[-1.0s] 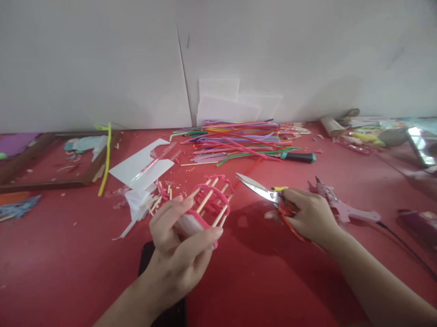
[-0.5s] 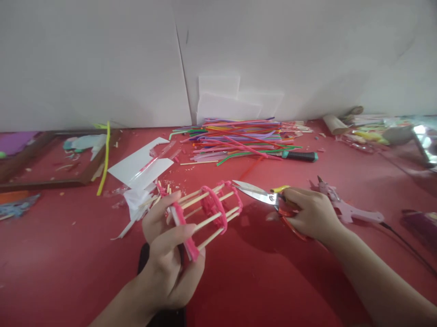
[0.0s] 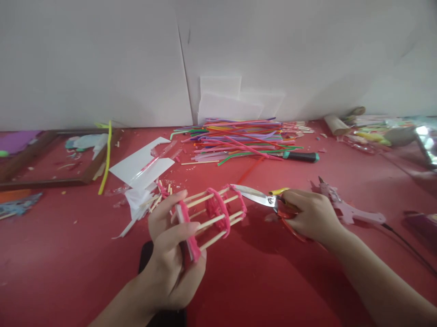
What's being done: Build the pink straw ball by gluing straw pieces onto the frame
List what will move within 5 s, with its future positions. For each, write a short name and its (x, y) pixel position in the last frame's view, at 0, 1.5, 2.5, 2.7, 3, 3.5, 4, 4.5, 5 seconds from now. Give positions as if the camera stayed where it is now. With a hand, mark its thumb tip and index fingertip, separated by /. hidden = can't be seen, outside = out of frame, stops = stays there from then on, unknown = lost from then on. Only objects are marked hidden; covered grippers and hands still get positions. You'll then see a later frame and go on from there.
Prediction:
pink cage frame with wooden sticks: hidden (190, 216) (207, 201) (204, 196) (199, 199) (199, 204) (201, 209) (198, 206) (201, 209)
right hand: (272, 207)/(291, 213) (266, 209)/(294, 216) (269, 205)/(291, 215) (273, 200)/(290, 213) (271, 205)/(290, 214) (266, 208)/(286, 212) (264, 209)/(284, 212) (262, 218)/(285, 218) (260, 219)/(284, 220)

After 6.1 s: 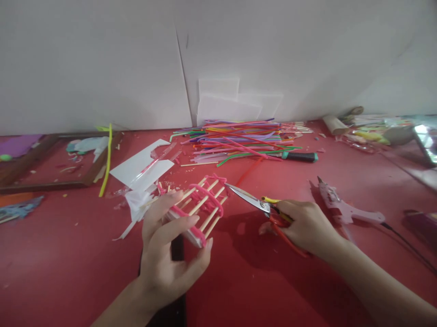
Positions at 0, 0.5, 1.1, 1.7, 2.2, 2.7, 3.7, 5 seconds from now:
pink cage frame with wooden sticks: (199, 208) (196, 209) (198, 211) (205, 213) (203, 211) (205, 208) (208, 206) (204, 211)
scissors with red and yellow handles: (266, 208) (266, 205) (266, 205) (267, 204) (267, 206) (268, 202) (266, 205) (273, 200)
left hand: (200, 236)/(193, 219) (197, 231)/(189, 214) (195, 236)/(188, 217) (200, 236)/(191, 214) (198, 234)/(192, 213) (203, 234)/(211, 230) (208, 239)/(231, 240) (203, 228)/(202, 209)
right hand: (260, 220)/(280, 223) (260, 219)/(283, 219) (261, 220)/(283, 218) (264, 211)/(281, 214) (272, 209)/(286, 221) (262, 214)/(284, 217) (263, 211)/(279, 211) (270, 206)/(283, 213)

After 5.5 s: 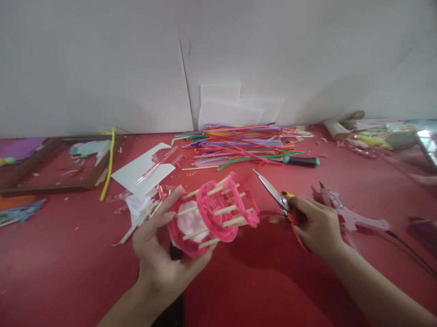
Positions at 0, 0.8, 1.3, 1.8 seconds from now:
pink cage frame with wooden sticks: (212, 214) (214, 216) (232, 246) (248, 273)
scissors with red and yellow handles: (285, 204) (268, 202) (260, 207) (270, 216)
left hand: (209, 234)/(182, 211) (202, 235)/(173, 214) (220, 255)/(201, 222) (228, 281)/(224, 239)
right hand: (276, 208)/(287, 216) (264, 212)/(284, 217) (281, 213)/(275, 216) (281, 286)/(266, 258)

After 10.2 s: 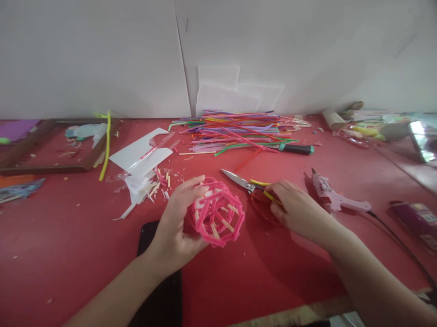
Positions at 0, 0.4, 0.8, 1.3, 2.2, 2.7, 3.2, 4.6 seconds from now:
pink cage frame with wooden sticks: (216, 212) (208, 208) (188, 188) (195, 199) (206, 219) (207, 221) hidden (206, 202)
scissors with red and yellow handles: (254, 189) (256, 190) (269, 202) (263, 208) (258, 216) (259, 218) (261, 216) (274, 191)
left hand: (220, 230)/(206, 189) (217, 223)/(195, 183) (200, 203)/(180, 172) unknown
right hand: (277, 203)/(268, 199) (275, 207)/(275, 200) (260, 221)/(276, 220) (253, 227)/(265, 220) (259, 224)/(272, 226) (263, 224)/(271, 227) (268, 220)/(276, 231) (273, 197)/(283, 186)

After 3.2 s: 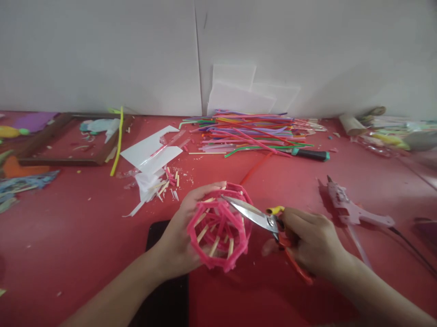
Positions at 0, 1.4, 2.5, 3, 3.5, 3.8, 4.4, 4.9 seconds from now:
pink cage frame with wooden sticks: hidden (217, 205) (215, 205) (220, 198) (219, 202) (214, 198) (206, 193) (202, 195)
scissors with red and yellow handles: (273, 223) (287, 197) (280, 200) (303, 192) (295, 202) (290, 204) (284, 199) (274, 201)
right hand: (281, 228)/(290, 241) (286, 203)/(297, 192) (287, 204)/(290, 207) (293, 197)/(311, 204) (284, 205)/(305, 216) (280, 209)/(294, 213) (281, 202)/(293, 201) (274, 203)/(288, 203)

